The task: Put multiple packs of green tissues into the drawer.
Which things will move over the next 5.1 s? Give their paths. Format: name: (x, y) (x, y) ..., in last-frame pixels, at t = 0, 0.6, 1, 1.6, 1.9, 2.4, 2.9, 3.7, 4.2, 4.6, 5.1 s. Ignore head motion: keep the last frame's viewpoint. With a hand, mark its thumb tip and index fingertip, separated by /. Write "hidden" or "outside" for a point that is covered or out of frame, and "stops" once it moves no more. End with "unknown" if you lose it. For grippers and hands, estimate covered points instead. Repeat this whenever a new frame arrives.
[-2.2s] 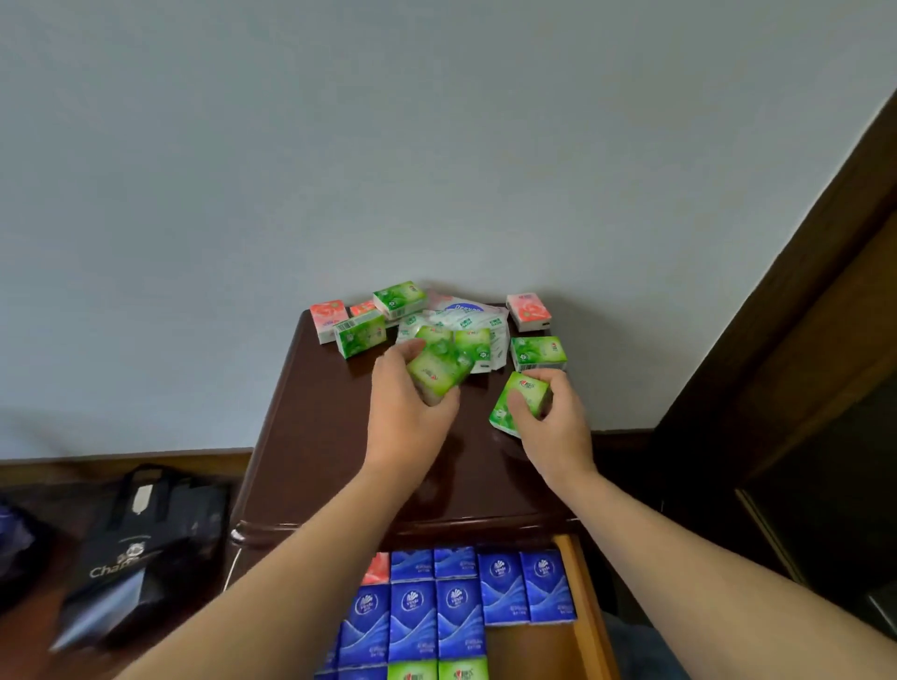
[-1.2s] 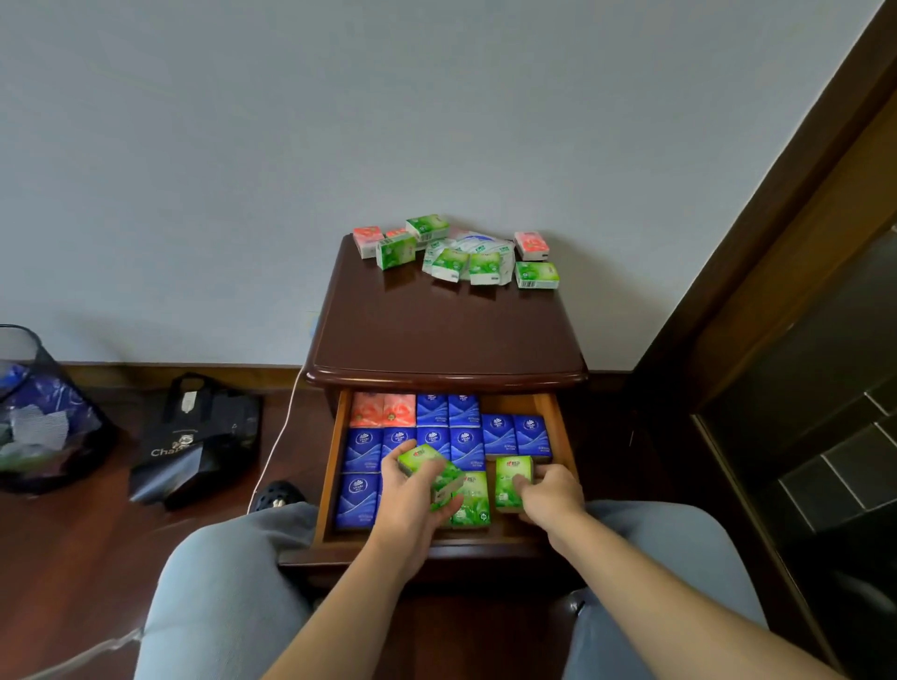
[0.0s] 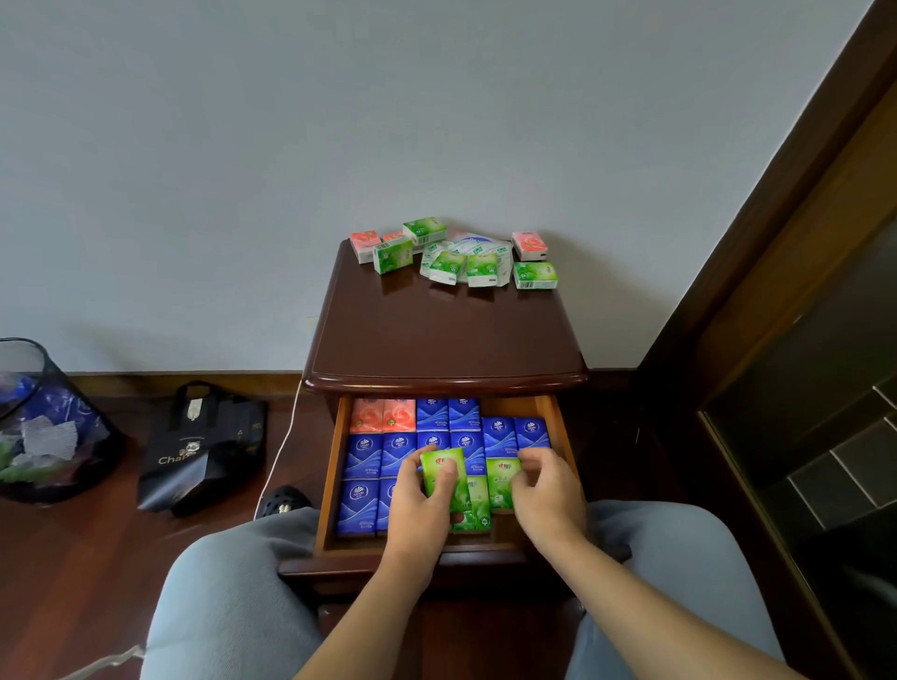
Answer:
green pocket tissue pack: (503, 482) (505, 485) (505, 485) (503, 485) (500, 462) (500, 444) (498, 440) (496, 414) stops
green pocket tissue pack: (446, 478) (533, 466) (542, 485) (536, 465) (533, 455) (528, 440) (531, 437) (527, 412) stops
green pocket tissue pack: (482, 269) (482, 269) (482, 269) (482, 269) (482, 269) (482, 269) (482, 269) (482, 269) (482, 269) (482, 268) (517, 309)
blue pocket tissue pack: (499, 436) (499, 436) (499, 436) (498, 436) (496, 418) (495, 411) (494, 409) hidden hidden hidden hidden
blue pocket tissue pack: (533, 435) (533, 435) (533, 435) (532, 434) (528, 417) (526, 410) (525, 408) hidden hidden hidden hidden
left hand: (450, 459)/(438, 451) (489, 473)/(492, 461) (506, 510)/(501, 482) (483, 502)/(470, 458) (484, 502)/(474, 465) (485, 501)/(474, 463) (483, 511)/(477, 468) (479, 483)/(471, 443) (453, 353)/(432, 321) (459, 325)/(428, 294) (460, 291)/(450, 258)
right hand: (519, 472)/(521, 454) (519, 498)/(530, 431) (545, 502)/(540, 457) (521, 514)/(496, 447) (523, 480)/(498, 426) (502, 455)/(512, 426) (513, 450)/(519, 449) (505, 425)/(503, 433) (500, 318)/(510, 314) (487, 265)/(501, 279) (517, 308)/(524, 288)

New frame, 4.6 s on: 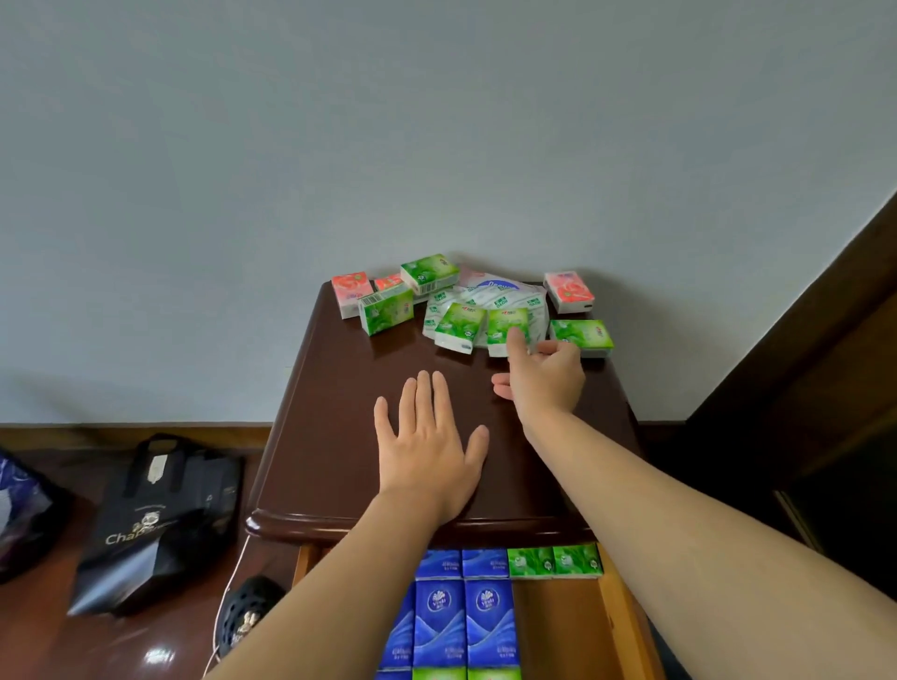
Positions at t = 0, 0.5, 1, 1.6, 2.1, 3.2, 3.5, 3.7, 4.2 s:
green pocket tissue pack: (507, 329) (560, 395) (561, 391) (570, 519) (554, 645) (541, 625) (540, 619) stops
green pocket tissue pack: (460, 325) (461, 326) (475, 352) (450, 543) outside (463, 678) (523, 676) (573, 653) (585, 614)
left hand: (478, 421)/(432, 371) (477, 367)/(464, 319) (474, 384)/(458, 350) (489, 589)/(441, 510) (474, 677)/(469, 666) outside/(452, 647) (514, 651)/(498, 622) (561, 657)/(525, 602) outside/(563, 639)
right hand: (516, 329)/(535, 347) (561, 398)/(570, 366) (544, 394)/(555, 374) (562, 509)/(572, 467) (547, 641)/(573, 596) (538, 654)/(560, 613) outside/(519, 629) outside/(568, 622) (592, 667)/(589, 622)

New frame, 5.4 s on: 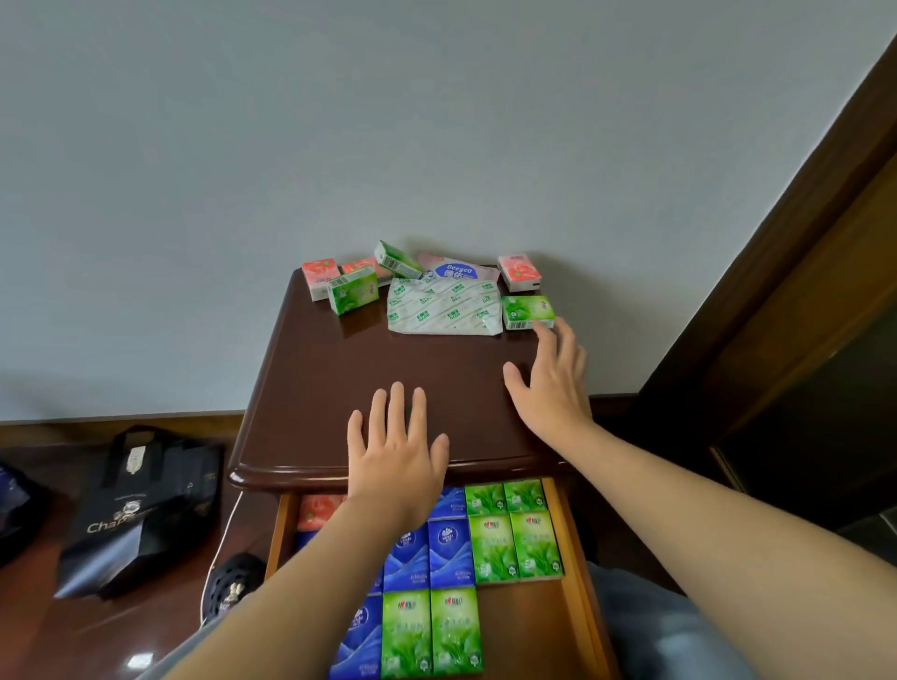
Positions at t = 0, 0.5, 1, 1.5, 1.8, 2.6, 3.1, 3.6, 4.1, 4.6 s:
green pocket tissue pack: (528, 311) (544, 336) (426, 376) (422, 372) (420, 370) (487, 575) (498, 624) (504, 611) stops
green pocket tissue pack: (353, 290) (353, 290) (353, 290) (355, 288) (340, 302) (377, 553) (396, 615) (401, 624) (402, 622) (467, 596)
left hand: (439, 433)/(414, 385) (447, 420)/(426, 371) (345, 368)/(311, 329) (359, 302)/(326, 273) (349, 309)/(324, 304) (388, 578)/(374, 554) (408, 629)/(387, 585) (413, 628)/(392, 597) (413, 626)/(392, 594) (488, 586)/(509, 585)
right hand: (511, 366)/(539, 326) (521, 341)/(538, 327) (402, 395)/(431, 336) (402, 386)/(434, 350) (399, 389)/(425, 345) (478, 554)/(474, 535) (499, 622)/(501, 623) (515, 608)/(520, 606) (514, 608)/(516, 611) outside/(485, 565)

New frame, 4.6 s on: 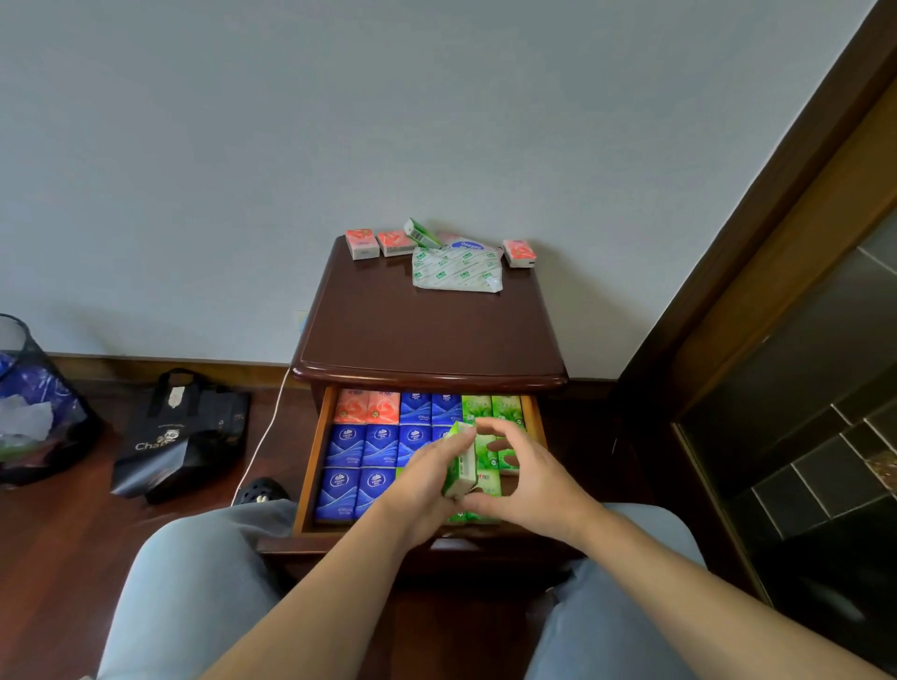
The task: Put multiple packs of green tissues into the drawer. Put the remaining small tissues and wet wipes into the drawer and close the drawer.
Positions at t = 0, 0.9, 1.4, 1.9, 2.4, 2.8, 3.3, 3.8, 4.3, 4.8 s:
green pocket tissue pack: (460, 460) (524, 479) (517, 493) (512, 499) (518, 481) stops
green pocket tissue pack: (422, 234) (422, 234) (422, 234) (422, 234) (422, 234) (422, 234) (411, 227) (403, 279) (408, 299) (409, 304)
pink pocket tissue pack: (362, 244) (362, 244) (362, 244) (362, 244) (362, 244) (362, 244) (362, 244) (362, 244) (363, 243) (370, 263)
left hand: (476, 433)/(490, 444) (476, 494)/(485, 480) (487, 501)/(488, 493) (486, 503)/(487, 493) (401, 367)/(394, 370) (384, 332)/(361, 304) (396, 310)/(372, 284) (369, 294)/(345, 268) (372, 259)/(352, 227) (381, 261)/(357, 237)
right hand: (460, 503)/(475, 422) (516, 508)/(515, 446) (516, 520)/(514, 478) (494, 514)/(501, 482) (468, 386)/(482, 398) (420, 271)/(429, 259) (404, 239)/(417, 216) (415, 295)/(404, 274) (397, 324)/(409, 282) (391, 325)/(410, 288)

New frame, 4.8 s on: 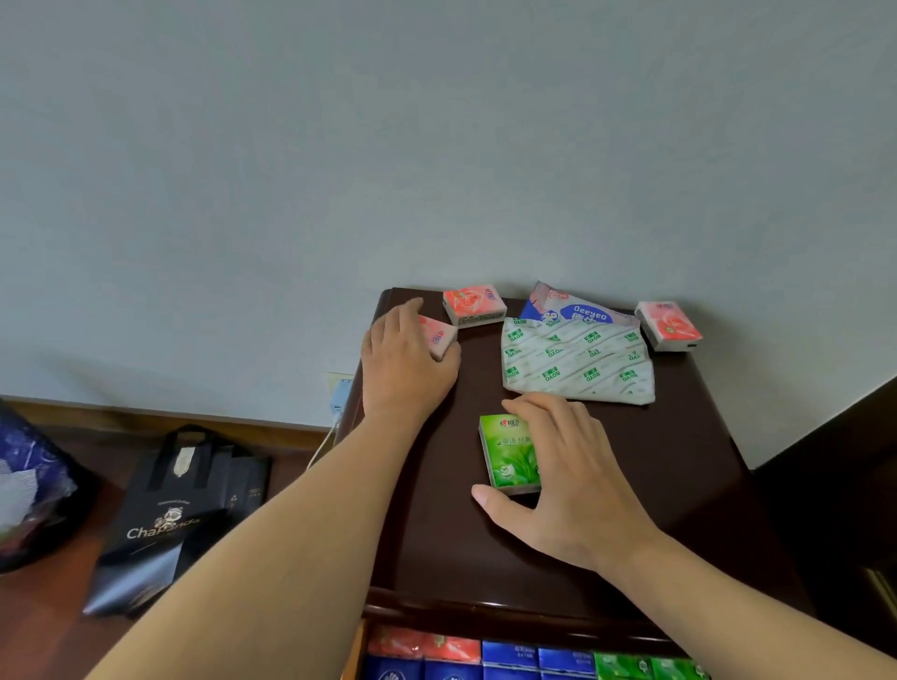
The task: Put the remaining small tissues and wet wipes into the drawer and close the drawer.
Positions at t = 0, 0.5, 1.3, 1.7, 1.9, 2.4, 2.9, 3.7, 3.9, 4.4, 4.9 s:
green pocket tissue pack: (510, 451) (519, 463) outside outside (406, 672) (391, 656) stops
pink pocket tissue pack: (433, 335) (369, 496) outside outside outside outside outside (454, 668) stops
left hand: (453, 342)/(416, 300) (406, 496)/(371, 471) outside outside outside outside outside outside/(405, 670) outside/(405, 670) outside (529, 564)/(476, 480)
right hand: (476, 490)/(507, 408) (474, 507)/(520, 429) outside (425, 676)/(456, 645) (417, 644)/(437, 625) (436, 654)/(426, 639) outside (458, 652)/(480, 641) (458, 649)/(481, 634) (496, 679)/outside (684, 555)/(698, 518)

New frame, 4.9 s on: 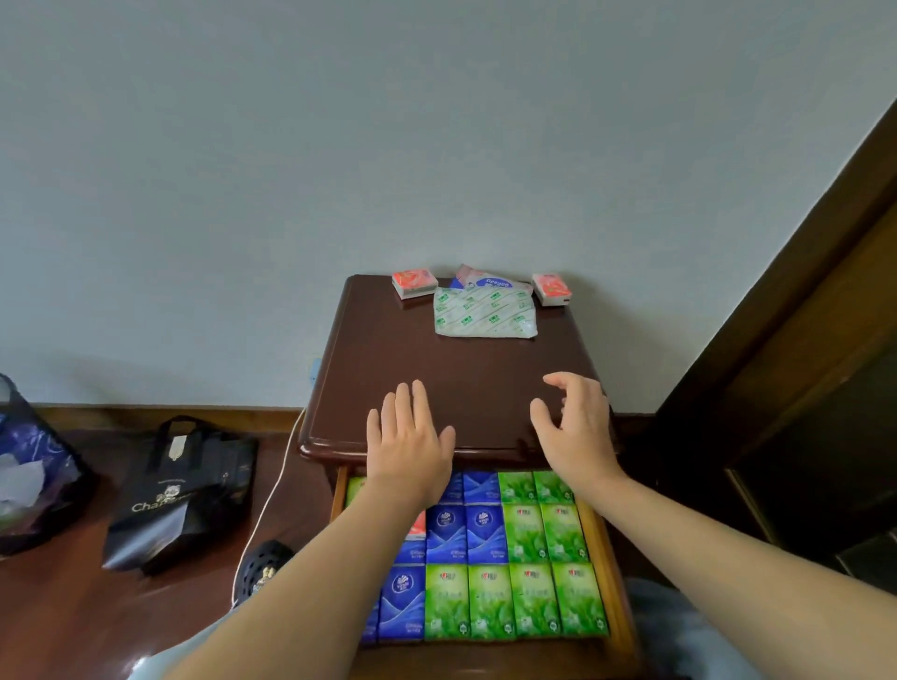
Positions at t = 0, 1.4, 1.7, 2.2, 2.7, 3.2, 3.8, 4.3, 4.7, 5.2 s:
pink pocket tissue pack: (415, 282) (415, 282) (414, 282) (390, 322) (345, 490) (292, 584) (279, 601) (286, 583) (325, 596) (418, 579)
pink pocket tissue pack: (551, 289) (474, 348) (473, 348) (468, 350) (443, 436) (383, 604) (354, 587) stops
left hand: (446, 423)/(413, 381) (407, 322)/(396, 287) (417, 302)/(412, 270) (401, 336)/(379, 310) (374, 497)/(337, 453) (322, 579)/(285, 553) (327, 586)/(253, 573) (288, 576)/(260, 544) (315, 580)/(303, 558) (315, 582)/(304, 541)
right hand: (539, 409)/(548, 388) (470, 364)/(483, 328) (467, 360)/(483, 340) (465, 370)/(474, 340) (429, 448)/(434, 396) (382, 565)/(407, 556) (363, 563)/(380, 562) (391, 549)/(387, 556) (341, 576)/(342, 564) (426, 573)/(438, 560)

